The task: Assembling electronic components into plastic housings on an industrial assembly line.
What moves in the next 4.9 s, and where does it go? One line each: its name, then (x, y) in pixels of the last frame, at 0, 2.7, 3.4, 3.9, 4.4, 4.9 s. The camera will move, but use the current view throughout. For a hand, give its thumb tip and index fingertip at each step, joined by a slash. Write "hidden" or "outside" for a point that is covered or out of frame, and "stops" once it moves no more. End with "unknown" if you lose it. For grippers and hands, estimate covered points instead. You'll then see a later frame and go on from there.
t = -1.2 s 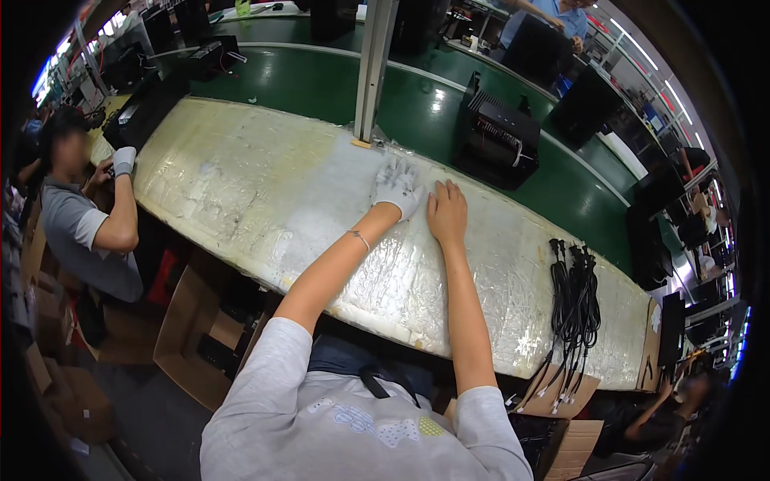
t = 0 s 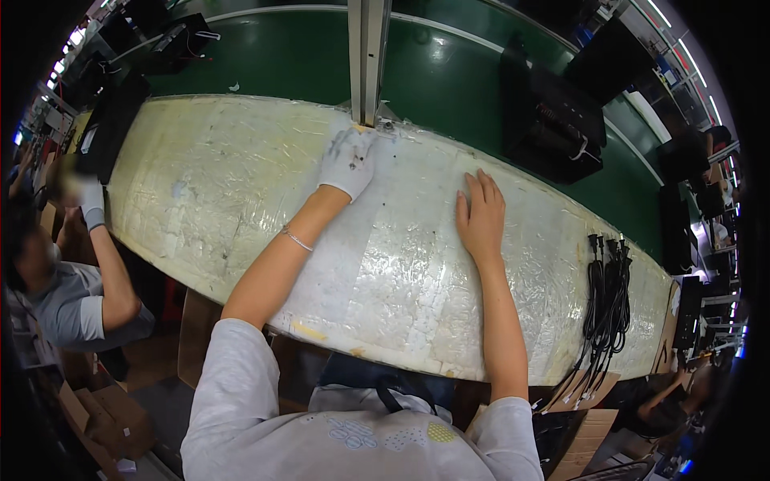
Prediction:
black plastic housing with heat sink: (111, 123) (111, 123) (111, 123) (111, 123) (111, 123) (186, 192)
black ribbed cover with circuit board: hidden hidden hidden hidden (116, 197) (140, 198)
left hand: (367, 145)/(372, 132) (379, 160)/(395, 152) (379, 161)/(394, 153) (383, 159)/(395, 151) (394, 184)/(390, 169) (128, 198)/(113, 205)

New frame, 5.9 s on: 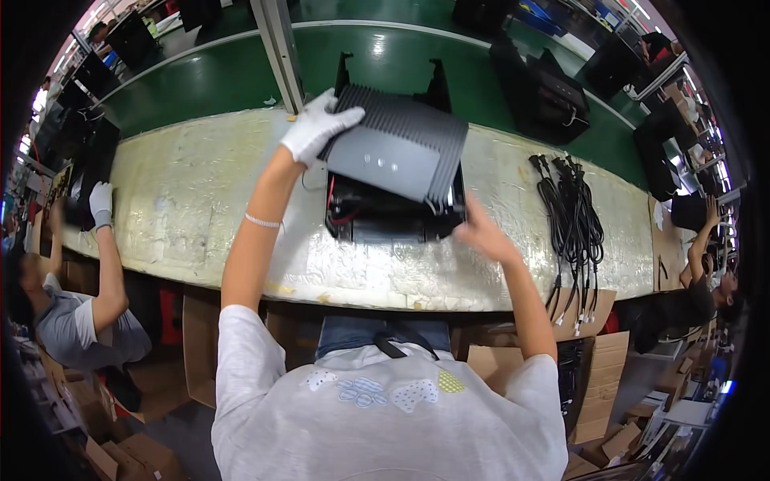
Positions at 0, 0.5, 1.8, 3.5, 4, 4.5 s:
black ribbed cover with circuit board: (395, 144) (444, 270) (417, 288) (417, 288) (430, 278) (417, 287)
black bundled power cord: hidden hidden (481, 202) (448, 172) (435, 136) (435, 136)
left hand: (359, 109)/(343, 99) (371, 286)/(380, 278) (472, 143)/(493, 132) (419, 85)/(431, 80) (435, 266)/(431, 237) (425, 283)/(426, 249)
right hand: (450, 229)/(456, 188) (481, 266)/(477, 252) (539, 223)/(499, 208) (442, 268)/(442, 260) (521, 247)/(513, 239) (486, 217)/(485, 214)

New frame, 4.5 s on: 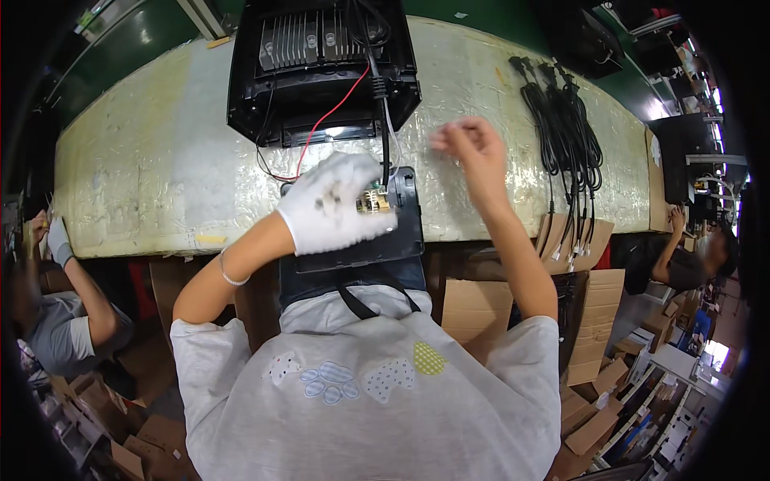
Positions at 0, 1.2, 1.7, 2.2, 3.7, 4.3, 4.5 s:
black ribbed cover with circuit board: (367, 219) (343, 207) stops
thin white cable tie: (433, 139) (389, 141) (397, 142) (404, 143) (411, 127) hidden hidden
left hand: (378, 212)/(376, 169) (372, 138)/(371, 139) (384, 151)/(392, 143) (373, 159)/(397, 136) (398, 131)/(369, 113) (316, 272)/(318, 262) (340, 300)/(340, 287)
right hand: (455, 125)/(453, 122) (403, 160)/(401, 155) (401, 148)/(396, 138) (408, 146)/(409, 138) (416, 127)/(409, 128) (333, 147)/(283, 143) (310, 151)/(273, 157)

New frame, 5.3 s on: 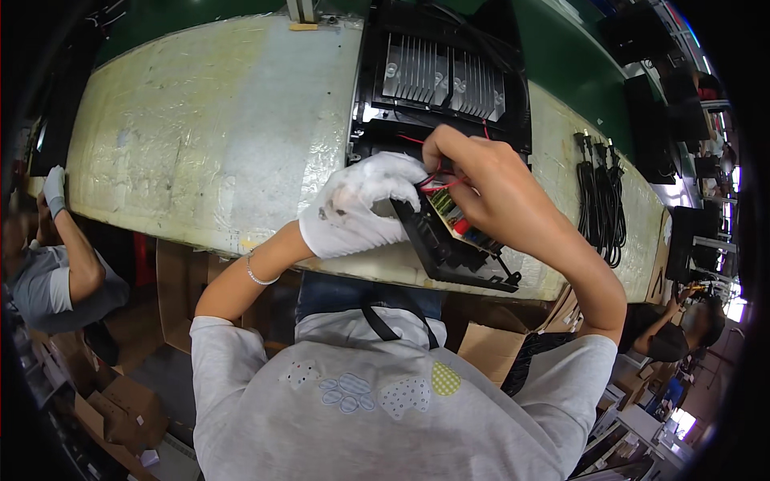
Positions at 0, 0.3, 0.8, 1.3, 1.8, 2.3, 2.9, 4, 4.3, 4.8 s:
black plastic housing with heat sink: (443, 87) (443, 87) (443, 87) (443, 87) (443, 87) (443, 87) (443, 87) (477, 26) (497, 17) (520, 26)
black ribbed cover with circuit board: (455, 238) (454, 230) (454, 233) (455, 233) (457, 233) (457, 233) (481, 208) outside outside outside
left hand: (412, 234)/(408, 206) (410, 221)/(409, 195) (412, 219)/(408, 195) (412, 223)/(412, 195) (417, 221)/(416, 192) (417, 228)/(411, 197) (409, 198)/(393, 155) outside (485, 3)/outside (105, 134)/(73, 122)
right hand: (446, 188)/(444, 163) (470, 198)/(456, 178) (450, 188)/(423, 162) (462, 201)/(443, 189) (447, 183)/(435, 168) (470, 201)/(448, 187) (546, 225)/(578, 213) (516, 59)/(525, 65) (524, 67)/(536, 83) (267, 161)/(265, 109)

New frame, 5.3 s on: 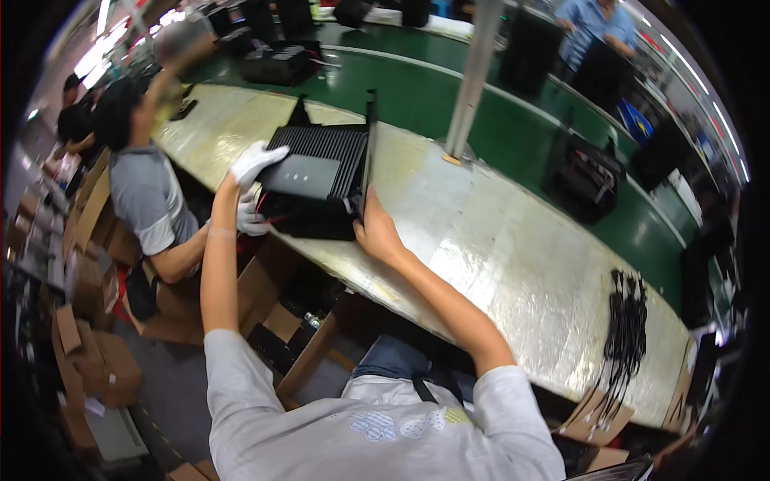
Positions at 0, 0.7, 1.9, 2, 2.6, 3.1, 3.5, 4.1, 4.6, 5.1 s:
black plastic housing with heat sink: (319, 186) (508, 247) (523, 242) stops
black ribbed cover with circuit board: (313, 162) (518, 241) (481, 335) stops
black bundled power cord: hidden hidden (625, 316) (626, 299) (554, 261) (549, 261) (555, 259) (557, 251) (544, 233) (552, 242)
left hand: (285, 151)/(278, 152) (492, 214)/(466, 191) (493, 329)/(507, 297) (543, 339)/(552, 300) (570, 137)/(573, 151) (576, 209)/(581, 177) (566, 202)/(579, 177) (563, 195)/(567, 184) (556, 205)/(538, 184) (510, 303)/(512, 300)
right hand: (359, 222)/(376, 184) (527, 317)/(535, 288) (635, 338)/(633, 334) (631, 334)/(626, 325) (527, 330)/(519, 321) (513, 318)/(510, 311) (516, 323)/(512, 316) (517, 330)/(516, 324) (565, 331)/(566, 328) (546, 328)/(547, 324)

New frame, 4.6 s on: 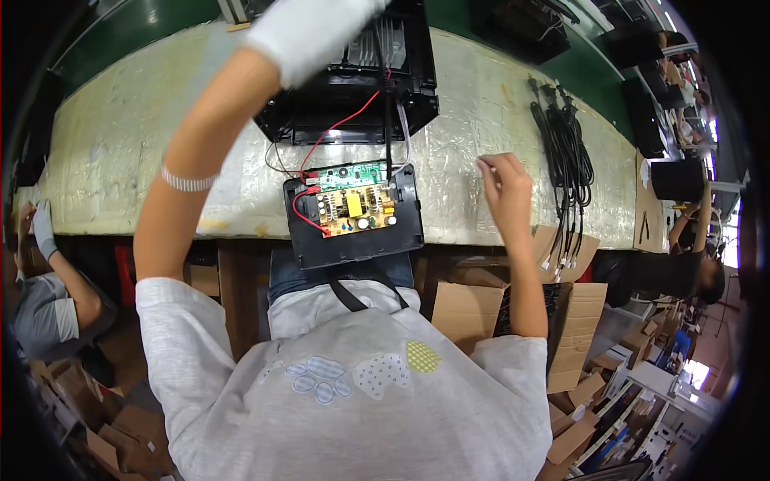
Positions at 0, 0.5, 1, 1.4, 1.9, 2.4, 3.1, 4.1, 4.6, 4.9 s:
thin white cable tie: hidden hidden (411, 155) (416, 155) (417, 140) (413, 144) (408, 151) (416, 152) (423, 135) hidden
left hand: (378, 0)/outside (382, 155)/(386, 148) (380, 149)/(377, 148) (378, 152)/(374, 149) (387, 141)/(381, 138) (374, 155)/(376, 149) (380, 171)/(401, 145) (398, 159)/(381, 134) (411, 145)/(378, 127) (332, 271)/(321, 250)
right hand: (477, 168)/(477, 163) (449, 169)/(450, 164) (422, 160)/(424, 153) (431, 156)/(428, 148) (430, 149)/(429, 143) (406, 165)/(399, 156) (413, 159)/(414, 149) (423, 155)/(422, 154) (423, 143)/(419, 143) (430, 157)/(430, 139)

